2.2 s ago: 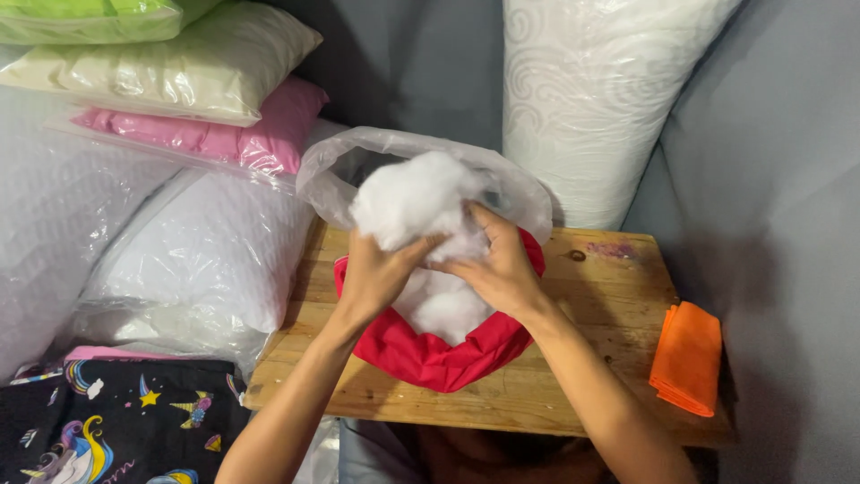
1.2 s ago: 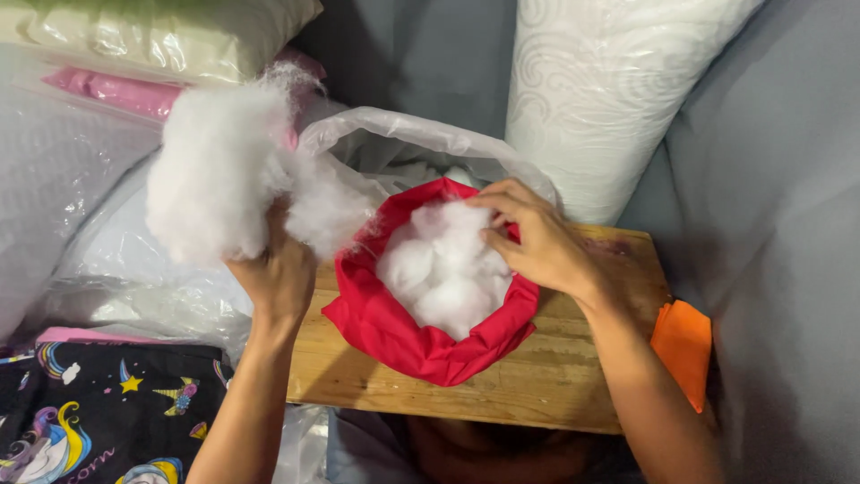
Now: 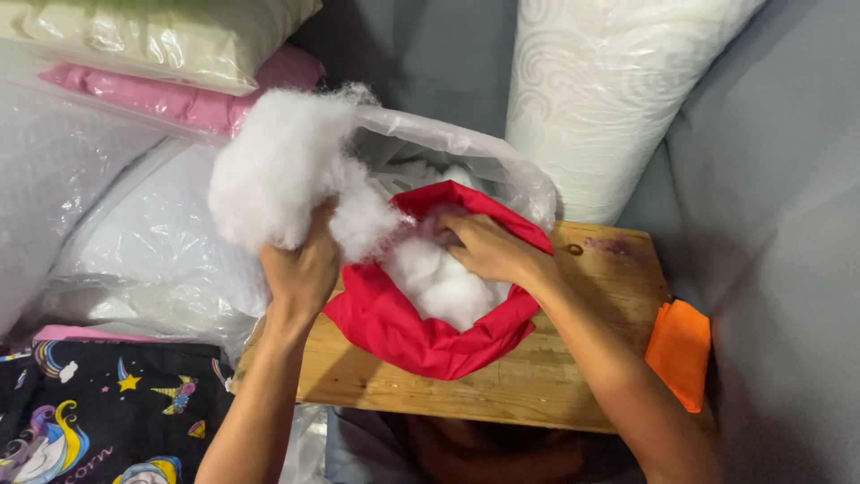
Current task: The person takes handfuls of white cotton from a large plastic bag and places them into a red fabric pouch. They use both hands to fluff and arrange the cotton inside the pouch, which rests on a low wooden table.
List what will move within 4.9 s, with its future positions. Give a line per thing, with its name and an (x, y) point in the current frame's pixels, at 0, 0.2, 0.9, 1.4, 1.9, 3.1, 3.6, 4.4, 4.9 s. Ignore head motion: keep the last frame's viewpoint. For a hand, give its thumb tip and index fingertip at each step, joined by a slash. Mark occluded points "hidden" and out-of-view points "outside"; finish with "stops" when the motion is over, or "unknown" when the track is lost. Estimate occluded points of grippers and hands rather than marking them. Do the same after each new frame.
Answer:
wad of white cotton: (285, 168) (288, 168) (282, 166) (276, 166) (270, 170) (283, 170) (371, 170) (429, 197) (444, 221)
left hand: (325, 194)/(313, 187) (328, 193)/(316, 183) (328, 196)/(314, 182) (323, 200)/(310, 184) (321, 204)/(305, 182) (337, 200)/(315, 162) (396, 196)/(384, 158) (407, 226)/(405, 147) (434, 222)/(437, 206)
right hand: (445, 246)/(433, 236) (446, 222)/(441, 213) (426, 220)/(414, 221) (407, 242)/(398, 216) (428, 261)/(410, 225) (415, 280)/(427, 270) (450, 286)/(443, 285) (465, 235)/(467, 201) (477, 212)/(492, 190)

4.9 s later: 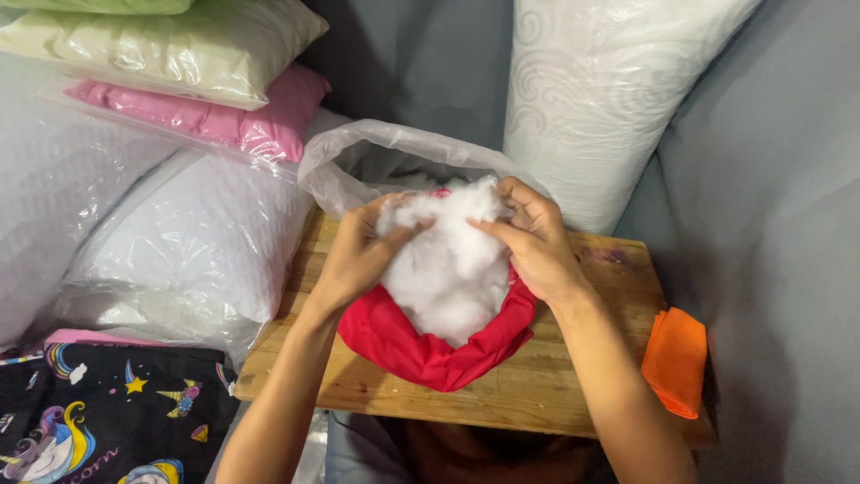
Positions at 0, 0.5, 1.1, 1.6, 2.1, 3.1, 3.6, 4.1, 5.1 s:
wad of white cotton: (443, 226) (330, 234) (324, 315) (332, 306) (337, 302) (322, 281) (408, 252) (424, 241) (457, 215)
left hand: (433, 226)/(437, 211) (308, 162)/(307, 181) (380, 288)/(332, 296) (359, 275)/(335, 296) (367, 269)/(339, 288) (354, 231)/(343, 238) (452, 221)/(430, 235) (447, 204)/(402, 237) (393, 175)/(392, 174)
right hand: (475, 218)/(488, 198) (526, 180)/(542, 164) (423, 254)/(413, 240) (404, 322)/(392, 312) (413, 307)/(403, 269) (472, 454)/(441, 460) (575, 457)/(575, 483) outside/(464, 465) (526, 264)/(518, 224)

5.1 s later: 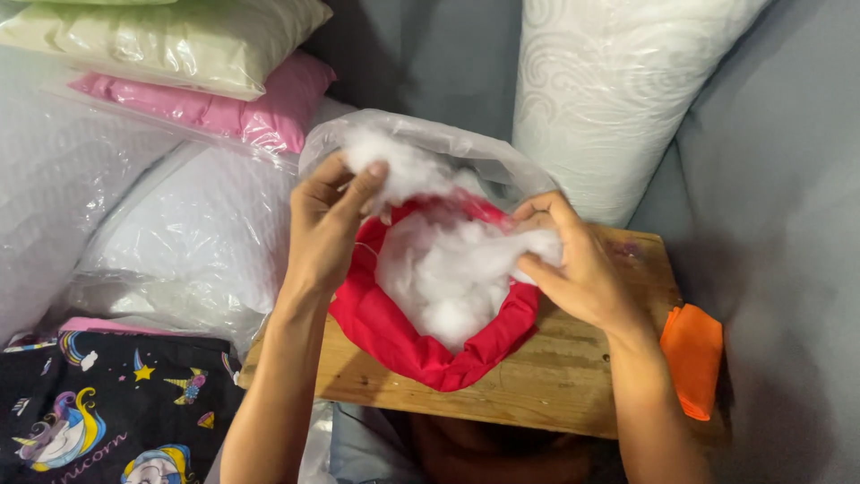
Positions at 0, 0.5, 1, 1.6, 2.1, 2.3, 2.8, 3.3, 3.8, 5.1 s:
wad of white cotton: (450, 208) (578, 228) (519, 208) (466, 209) (451, 218) (454, 219) (457, 191) (467, 195) (469, 195) (455, 226)
left hand: (382, 166)/(382, 165) (467, 258)/(452, 233) (460, 295)/(460, 294) (443, 192)/(440, 195) (450, 206)/(432, 205) (440, 198)/(427, 206) (470, 239)/(452, 210) (451, 218)/(436, 186) (436, 214)/(431, 202) (406, 234)/(420, 212)
right hand: (523, 259)/(514, 217) (596, 235)/(604, 197) (532, 223)/(550, 201) (479, 228)/(500, 217) (451, 257)/(476, 170) (464, 226)/(482, 212) (476, 207)/(499, 207) (494, 202)/(516, 204) (468, 223)/(507, 180) (483, 232)/(477, 214)

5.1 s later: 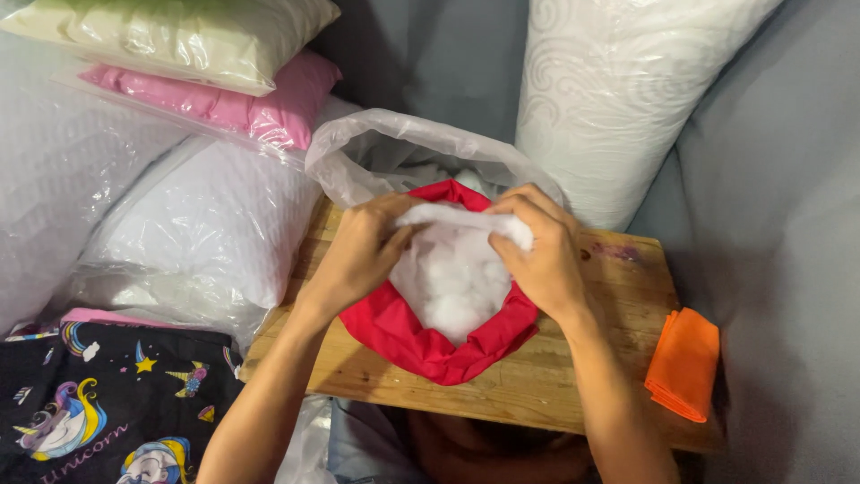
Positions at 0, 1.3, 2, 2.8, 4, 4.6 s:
wad of white cotton: (464, 226) (508, 218) (437, 234) (406, 216) (350, 208) (430, 213)
left hand: (415, 233)/(429, 211) (450, 214)/(441, 190) (439, 231)/(454, 186) (402, 216)/(414, 175) (360, 208)/(367, 174) (467, 224)/(450, 199)
right hand: (491, 232)/(485, 215) (496, 232)/(524, 189) (469, 259)/(471, 242) (487, 247)/(480, 247) (465, 224)/(456, 221) (439, 237)/(450, 187)

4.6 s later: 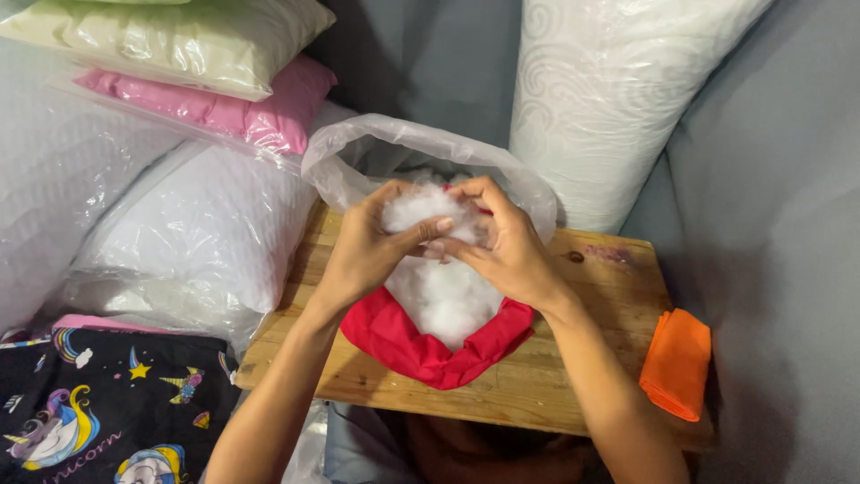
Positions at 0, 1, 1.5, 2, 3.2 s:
wad of white cotton: (430, 215) (531, 205) (516, 245) (482, 277) (494, 302)
left hand: (466, 226)/(449, 202) (433, 298)/(448, 267) (428, 315)/(418, 314) (492, 305)/(489, 253) (485, 346)/(481, 353)
right hand: (439, 239)/(449, 190) (535, 210)/(552, 208) (526, 250)/(536, 218) (495, 288)/(499, 270) (545, 311)/(533, 304)

